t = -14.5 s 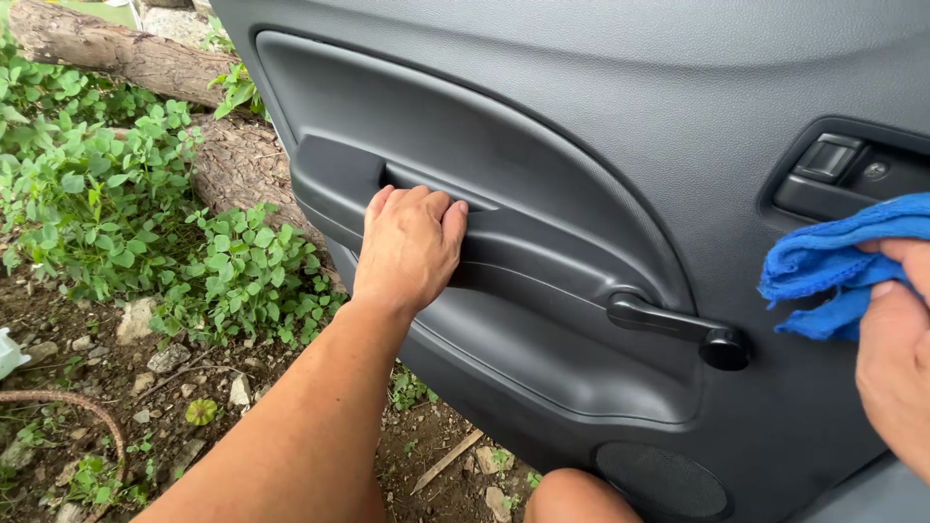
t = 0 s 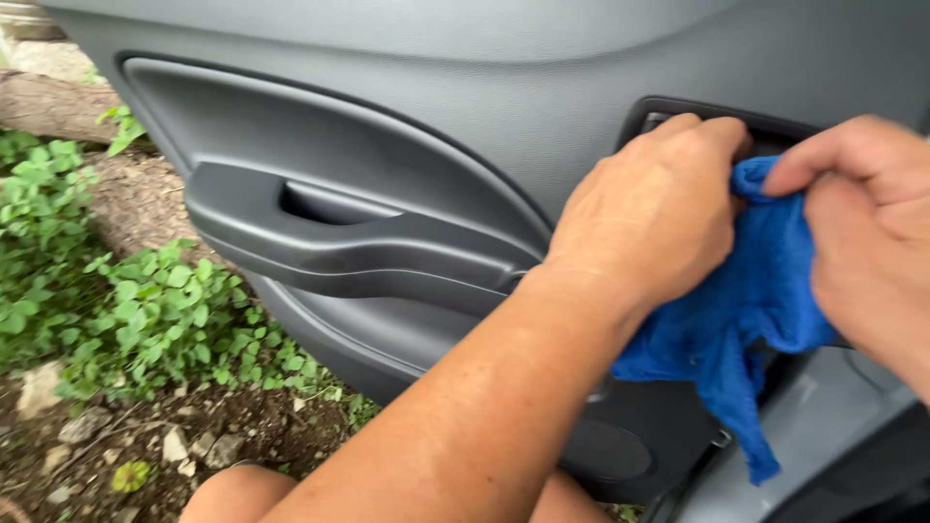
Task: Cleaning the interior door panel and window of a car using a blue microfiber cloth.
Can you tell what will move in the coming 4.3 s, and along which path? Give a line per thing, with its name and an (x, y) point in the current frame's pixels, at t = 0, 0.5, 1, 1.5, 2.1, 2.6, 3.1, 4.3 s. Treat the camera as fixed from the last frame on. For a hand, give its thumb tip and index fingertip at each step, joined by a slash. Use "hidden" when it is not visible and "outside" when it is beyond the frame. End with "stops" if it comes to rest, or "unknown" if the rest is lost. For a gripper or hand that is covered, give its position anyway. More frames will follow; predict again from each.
blue microfiber cloth: (738, 298) (791, 297) (786, 328) (785, 239) (743, 251) (729, 248) (700, 229) (675, 238)
black door release lever: hidden hidden (748, 193) (701, 185) (686, 192) (667, 184) (664, 191) (664, 191)
left hand: (719, 190)/(734, 160) (741, 215)/(728, 164) (739, 224)/(718, 160) (741, 241)/(677, 180) (672, 198)/(663, 213) (661, 207)/(618, 208) (606, 158)/(592, 169) (578, 164)/(568, 177)
right hand: (828, 185)/(776, 189) (819, 189)/(824, 157) (769, 184)/(787, 184) (770, 170)/(733, 150) (767, 186)/(726, 158) (721, 178)/(693, 150) (721, 170)/(708, 161) (732, 166)/(707, 155)

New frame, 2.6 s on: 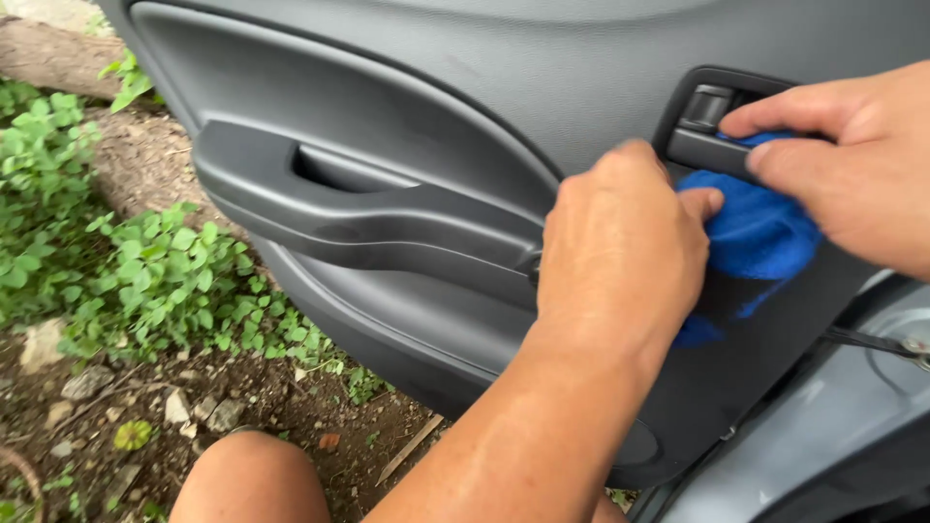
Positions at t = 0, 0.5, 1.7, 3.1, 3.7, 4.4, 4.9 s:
blue microfiber cloth: (756, 230) (726, 210) (699, 219) (720, 206) (717, 189) (766, 162) (697, 188)
black door release lever: (712, 154) (710, 161) (710, 161) (710, 161) (710, 161) (746, 147) (718, 144)
left hand: (692, 184)/(644, 186) (637, 132)/(619, 144) (606, 139)/(593, 152) (657, 131)/(612, 153) (653, 147)/(629, 163) (683, 143)/(642, 164) (628, 127)/(600, 140)
right hand: (748, 159)/(719, 130) (749, 151)/(734, 142) (760, 147)/(733, 136) (788, 117)/(793, 97) (792, 112)/(809, 75) (840, 48)/(856, 36) (779, 107)/(796, 103)

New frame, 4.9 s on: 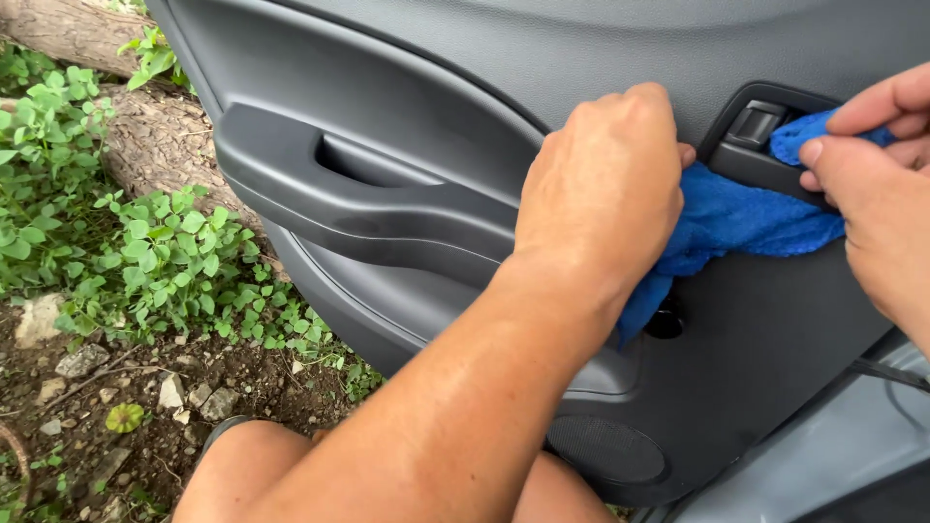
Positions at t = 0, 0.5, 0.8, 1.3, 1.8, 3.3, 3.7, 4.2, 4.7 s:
blue microfiber cloth: (741, 215) (783, 164) (761, 214) (766, 210) (754, 221) (610, 321) (599, 286) (557, 310) (657, 241)
black door release lever: (763, 171) (779, 173) (789, 173) (788, 176) stops
left hand: (682, 145)/(650, 155) (704, 143)/(683, 149) (682, 156)/(666, 155) (700, 149)/(664, 158) (689, 156)/(660, 166) (610, 275)/(569, 290) (596, 243)/(570, 260) (543, 248)/(532, 271) (581, 210)/(554, 198)
right hand: (833, 139)/(851, 137) (848, 113)/(848, 122) (846, 146)/(852, 152) (850, 134)/(855, 147) unknown

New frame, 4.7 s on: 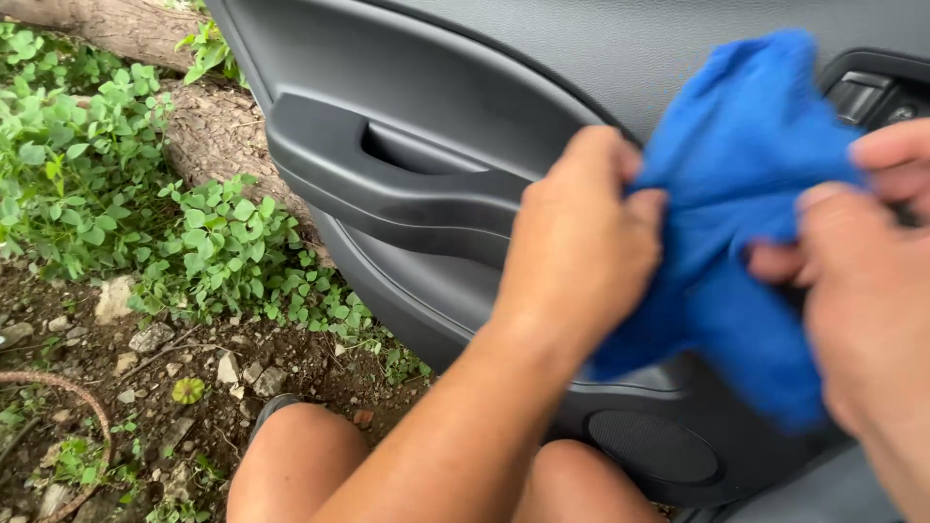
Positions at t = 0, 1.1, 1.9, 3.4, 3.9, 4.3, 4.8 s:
blue microfiber cloth: (734, 225) (798, 115) (847, 224) hidden hidden hidden (785, 219)
black window crank: (749, 306) (749, 306) hidden (629, 257) (636, 271) (609, 294) (620, 249)
door lock switch: (857, 97) hidden (824, 92) (854, 84) stops
left hand: (652, 190)/(622, 178) (705, 234)/(687, 184) (792, 207)/(846, 103) (774, 289)/(737, 262) (720, 341)/(690, 317) (599, 313)/(568, 317) (591, 180)/(558, 201)
right hand: (815, 202)/(850, 158) (804, 224)/(804, 197) (778, 301)/(793, 310) unknown

